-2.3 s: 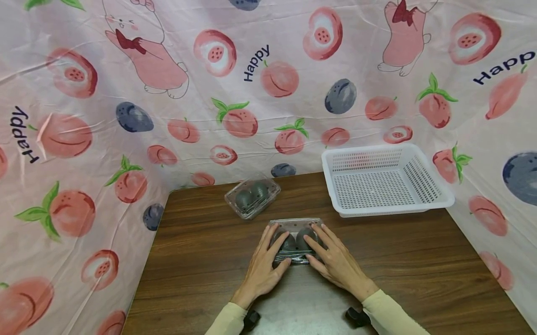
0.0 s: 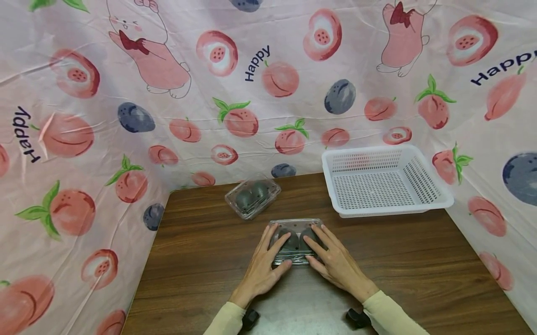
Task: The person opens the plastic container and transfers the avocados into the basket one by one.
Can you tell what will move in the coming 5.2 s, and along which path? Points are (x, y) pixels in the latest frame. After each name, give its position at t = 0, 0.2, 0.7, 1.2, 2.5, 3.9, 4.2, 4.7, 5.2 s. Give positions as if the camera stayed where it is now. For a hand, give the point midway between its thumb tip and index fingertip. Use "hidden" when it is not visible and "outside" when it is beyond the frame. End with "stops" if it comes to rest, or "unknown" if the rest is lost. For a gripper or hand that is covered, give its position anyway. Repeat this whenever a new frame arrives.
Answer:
left hand: (282, 246) (282, 246) (280, 245) (281, 246) (280, 245) (274, 238) (272, 235) (269, 230) (268, 225)
right hand: (295, 245) (295, 246) (294, 247) (296, 247) (295, 241) (296, 237) (297, 235) (297, 229) (298, 222)

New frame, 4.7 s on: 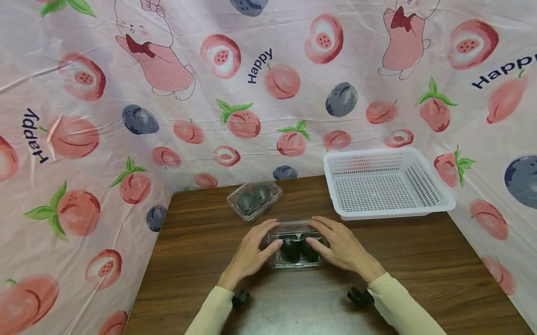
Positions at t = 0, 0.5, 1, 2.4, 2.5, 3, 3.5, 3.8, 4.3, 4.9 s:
clear plastic clamshell container: (297, 245) (298, 245) (298, 243) (298, 238) (298, 237) (298, 236) (297, 234) stops
left hand: (270, 232) (270, 226) (269, 216) (270, 208) (270, 207) (270, 203) (271, 196) (270, 193) (270, 193) (268, 201)
right hand: (299, 231) (299, 224) (301, 217) (311, 241) stops

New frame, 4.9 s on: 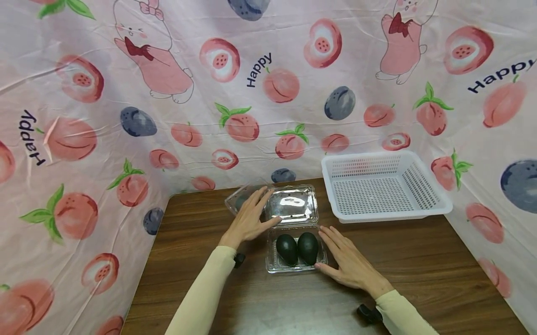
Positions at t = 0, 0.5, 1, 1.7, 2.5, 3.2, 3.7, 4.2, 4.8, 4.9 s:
left hand: (267, 204) (267, 221) (270, 236) (270, 247) stops

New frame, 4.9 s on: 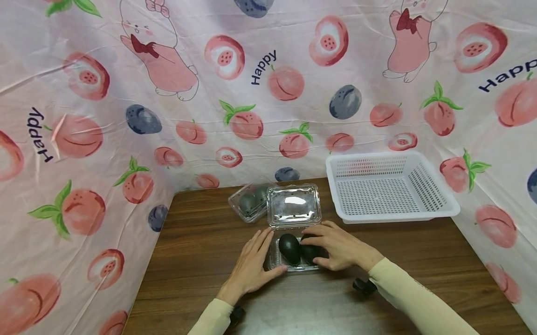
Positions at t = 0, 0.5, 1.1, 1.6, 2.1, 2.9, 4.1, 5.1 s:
dark green avocado: (310, 248) (310, 248) (310, 248) (309, 249) (308, 250) (306, 250) (307, 248) (316, 230)
right hand: (298, 250) (298, 251) (297, 250) (293, 250) (291, 251) (287, 252) (291, 248) (300, 231)

